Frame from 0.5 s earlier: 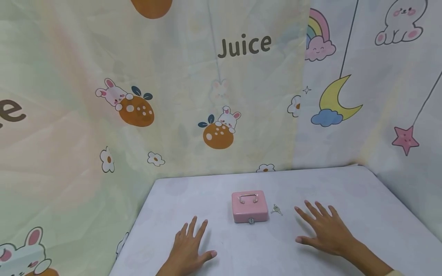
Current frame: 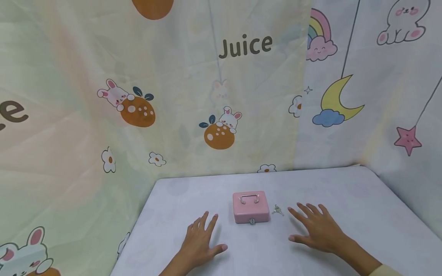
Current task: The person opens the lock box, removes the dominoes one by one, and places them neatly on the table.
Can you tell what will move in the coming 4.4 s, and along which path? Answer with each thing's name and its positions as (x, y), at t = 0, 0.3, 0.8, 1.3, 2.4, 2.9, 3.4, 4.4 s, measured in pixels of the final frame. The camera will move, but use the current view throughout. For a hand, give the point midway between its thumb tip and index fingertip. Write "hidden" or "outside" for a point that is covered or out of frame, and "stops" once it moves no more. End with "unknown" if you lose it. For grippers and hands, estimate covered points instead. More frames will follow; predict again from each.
left hand: (223, 232) (232, 226) (239, 216) (245, 210) stops
right hand: (291, 225) (286, 224) (282, 225) (283, 214) (279, 213) stops

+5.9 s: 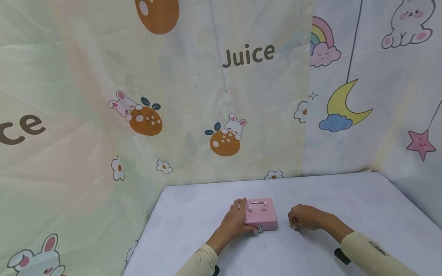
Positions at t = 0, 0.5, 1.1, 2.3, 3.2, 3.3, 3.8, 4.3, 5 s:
small silver keys on a ring: (292, 225) (294, 226) (294, 227) (297, 227) (291, 234) (291, 235) (287, 240) (281, 243) (272, 241)
right hand: (296, 230) (300, 232) (299, 231) (299, 233) (290, 237) (291, 238) (291, 245) (285, 248) (276, 247)

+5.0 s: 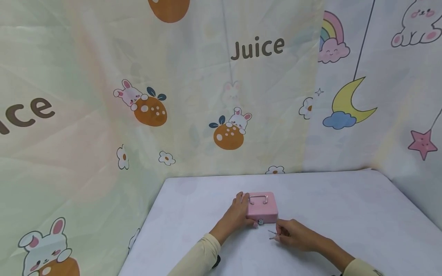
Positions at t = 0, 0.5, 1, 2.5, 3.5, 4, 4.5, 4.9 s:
small silver keys on a ring: (274, 234) (269, 227) (265, 225) (262, 225) stops
right hand: (278, 239) (274, 234) (270, 233) (267, 232) (266, 232) (264, 234) (264, 231) (264, 231)

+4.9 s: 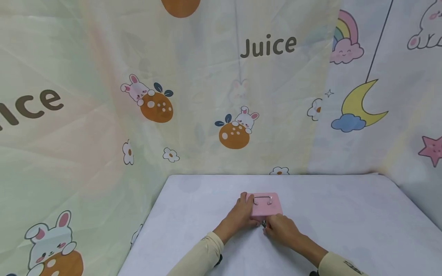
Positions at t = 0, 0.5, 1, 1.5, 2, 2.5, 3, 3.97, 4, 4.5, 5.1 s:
right hand: (269, 232) (268, 231) (268, 231) (269, 233) (270, 233) (269, 233) (269, 233) (268, 233) (268, 233) (268, 234) (281, 230)

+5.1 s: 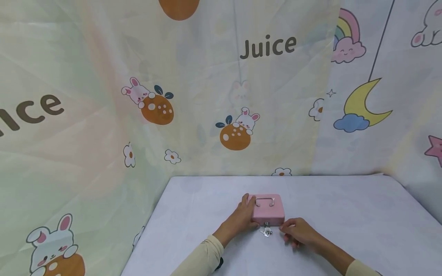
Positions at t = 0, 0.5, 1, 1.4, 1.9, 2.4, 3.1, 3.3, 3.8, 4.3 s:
left hand: (260, 212) (260, 212) (255, 210) (253, 210) (252, 211) (253, 210) (254, 208) (254, 207) (253, 205) (253, 200)
right hand: (283, 232) (289, 224) (287, 214) (283, 212) (280, 211) (282, 211) (282, 209) (282, 209) (283, 204) (282, 200)

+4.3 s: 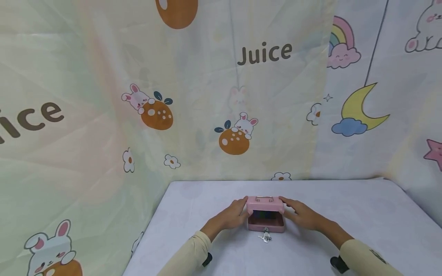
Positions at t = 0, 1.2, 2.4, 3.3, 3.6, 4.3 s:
left hand: (252, 204) (253, 195) (251, 191) (250, 194) (250, 200) (254, 213)
right hand: (281, 205) (281, 196) (280, 193) (282, 196) (285, 199) (283, 210)

